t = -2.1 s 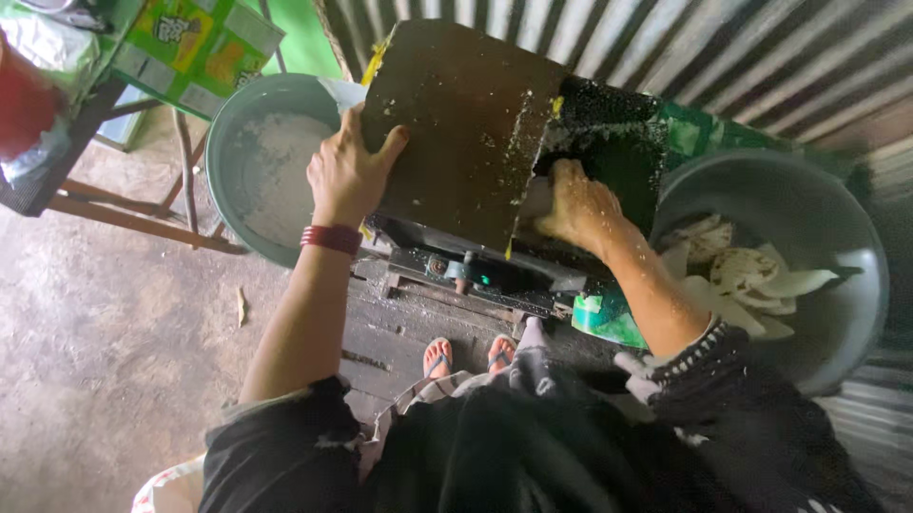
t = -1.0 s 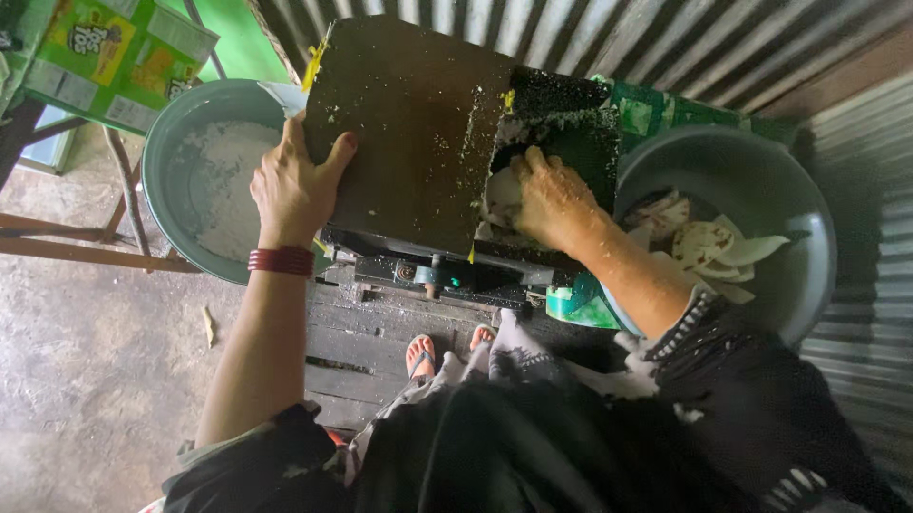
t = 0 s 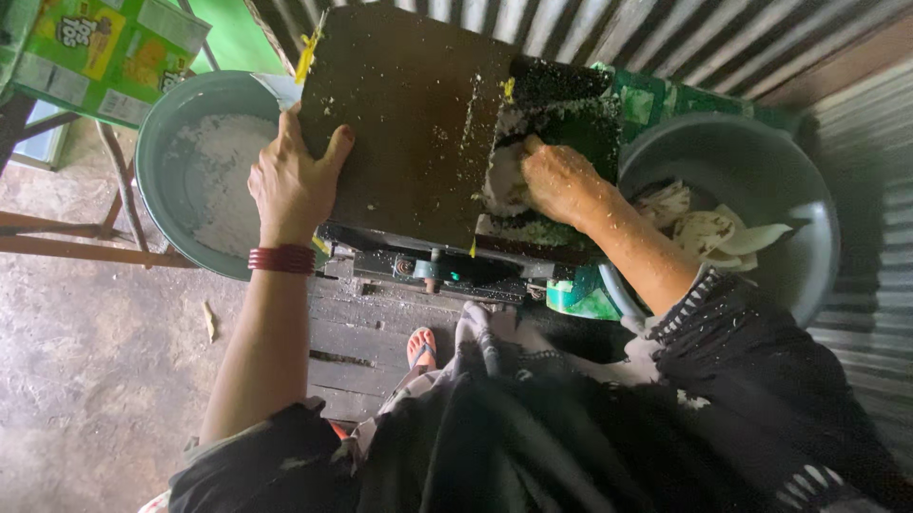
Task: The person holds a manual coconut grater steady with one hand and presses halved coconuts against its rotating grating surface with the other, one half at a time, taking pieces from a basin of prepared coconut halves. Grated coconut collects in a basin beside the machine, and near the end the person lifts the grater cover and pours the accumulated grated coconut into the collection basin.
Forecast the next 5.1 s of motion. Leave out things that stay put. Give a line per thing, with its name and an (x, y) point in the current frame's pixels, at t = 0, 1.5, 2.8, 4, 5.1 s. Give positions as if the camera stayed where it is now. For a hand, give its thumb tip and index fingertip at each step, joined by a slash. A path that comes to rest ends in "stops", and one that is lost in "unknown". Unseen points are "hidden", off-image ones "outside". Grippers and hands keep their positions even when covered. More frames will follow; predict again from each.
white coconut piece: (506, 177) (500, 180) (496, 187) stops
brown-streaked coconut piece: (663, 204) (663, 204) (663, 204) (648, 217) (540, 193)
left hand: (348, 130)/(302, 104) (349, 130)/(298, 106) (349, 131)/(302, 106) (337, 145)/(293, 120) (346, 127)/(302, 109)
right hand: (533, 187)/(538, 174) (522, 187)/(526, 175) (518, 198)/(521, 192) (636, 235)/(647, 202) (555, 219)/(538, 171)

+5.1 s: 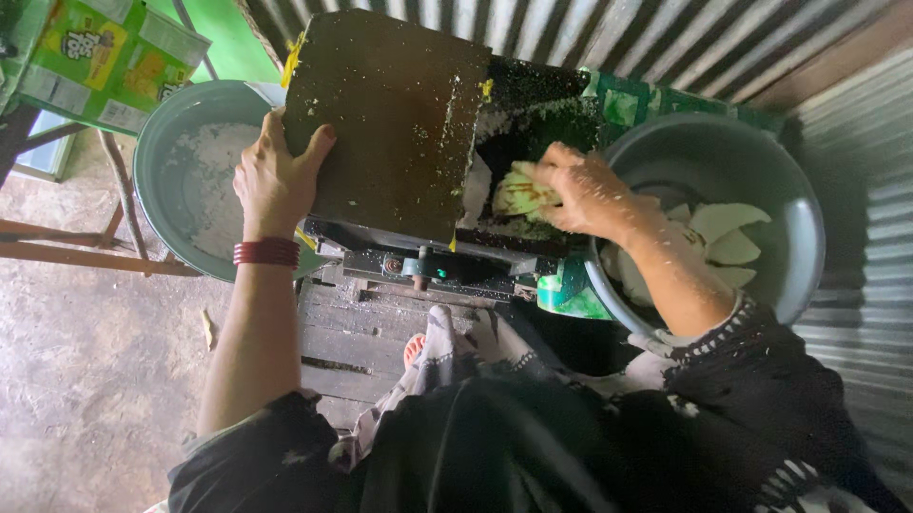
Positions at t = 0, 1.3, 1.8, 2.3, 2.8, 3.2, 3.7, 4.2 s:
brown-streaked coconut piece: (525, 192) (519, 190) (488, 186) (486, 184) (479, 184) (488, 185) (480, 189) (476, 191)
right hand: (540, 218)/(523, 171) (528, 205)/(532, 174) (488, 202)/(492, 162) (503, 192)/(503, 171) (490, 194)/(487, 174) (513, 187)/(518, 176) (495, 207)/(496, 190) (491, 207)/(493, 191)

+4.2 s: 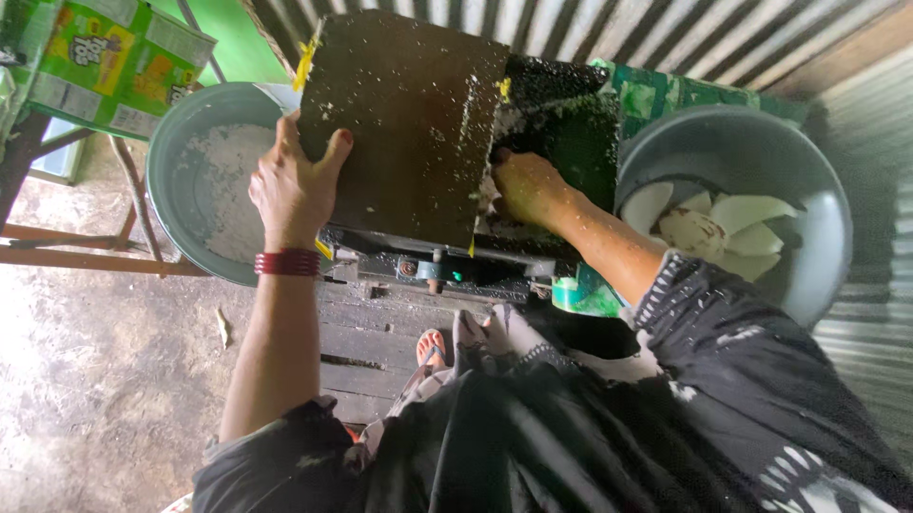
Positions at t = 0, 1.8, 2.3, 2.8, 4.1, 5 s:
brown-spotted coconut wedge: (646, 205) (644, 246) (644, 282) (623, 196) (500, 177) (505, 172)
right hand: (505, 205)/(507, 188) (620, 243)/(629, 232) (654, 289)/(681, 275) (619, 208)/(655, 169) (525, 191)/(528, 177) (522, 190)/(527, 166)

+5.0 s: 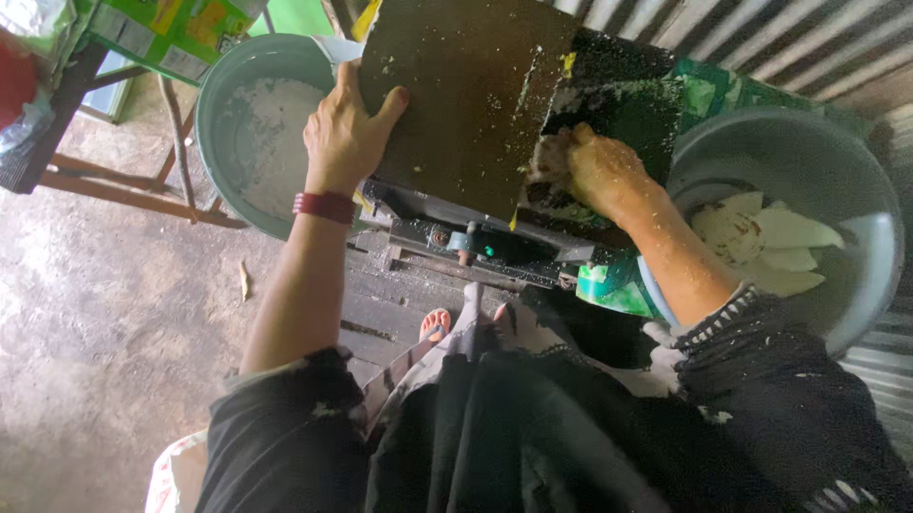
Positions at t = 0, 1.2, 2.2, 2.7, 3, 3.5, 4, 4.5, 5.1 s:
green plastic basin: (292, 138) (292, 138) (292, 138) (306, 137) (288, 134) (280, 129) (271, 143) (275, 135) (275, 135)
brown-spotted coconut wedge: (553, 158) (554, 155) hidden hidden hidden hidden hidden hidden (535, 166)
round speckled coconut half: (726, 234) (726, 234) hidden hidden hidden hidden hidden hidden (705, 220)
left hand: (402, 93)/(356, 61) (404, 94)/(359, 65) (338, 95)/(314, 72) (335, 222)/(290, 244) (279, 223)/(244, 213) (253, 186)/(218, 163) (224, 192)/(187, 166) (274, 234)/(252, 229) (273, 112)/(239, 66)
right hand: (568, 179)/(577, 154) (580, 161)/(583, 157) (579, 149)/(579, 146) (664, 178)/(680, 160) (599, 308)/(616, 296) (588, 324)/(609, 310) unknown

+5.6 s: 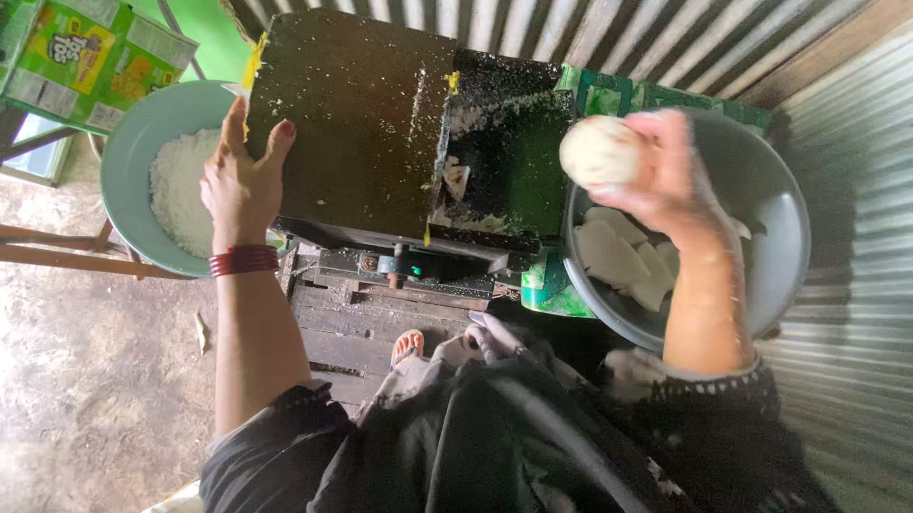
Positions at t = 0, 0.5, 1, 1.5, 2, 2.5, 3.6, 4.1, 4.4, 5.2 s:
round speckled coconut half: (601, 152) (490, 177) (493, 166) (469, 189) (471, 175) (473, 174) (471, 170) (468, 173) (473, 176) (476, 173)
left hand: (291, 126)/(237, 95) (306, 128)/(251, 93) (306, 128)/(246, 85) (303, 131)/(249, 93) (305, 125)/(253, 95) (304, 127)/(257, 100) (304, 127)/(257, 102) stops
right hand: (610, 193)/(639, 128) (507, 205)/(497, 140) (491, 190)/(506, 128) (478, 208)/(472, 151) (470, 186)/(476, 143) (480, 195)/(477, 155) (494, 190)/(489, 166) (483, 190)/(480, 174) (508, 188)/(502, 175) (502, 191)/(501, 183)

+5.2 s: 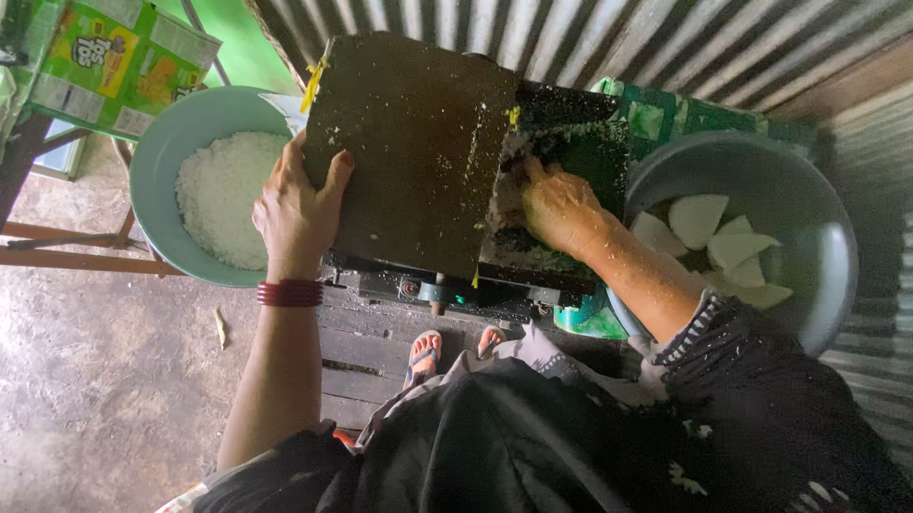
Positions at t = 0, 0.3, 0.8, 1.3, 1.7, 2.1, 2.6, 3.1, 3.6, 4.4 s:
round speckled coconut half: (512, 191) (506, 192) (510, 191) (507, 202) (503, 195) (504, 194) (500, 198) (522, 174) (510, 187) (502, 196)
right hand: (538, 210)/(537, 202) (528, 208)/(531, 193) (538, 208)/(542, 192) (511, 218)/(518, 199) (522, 209)/(527, 187) (539, 212)/(538, 206) (520, 212)/(519, 195) (537, 194)/(527, 167) (542, 190)/(542, 187) (521, 207)/(517, 197)

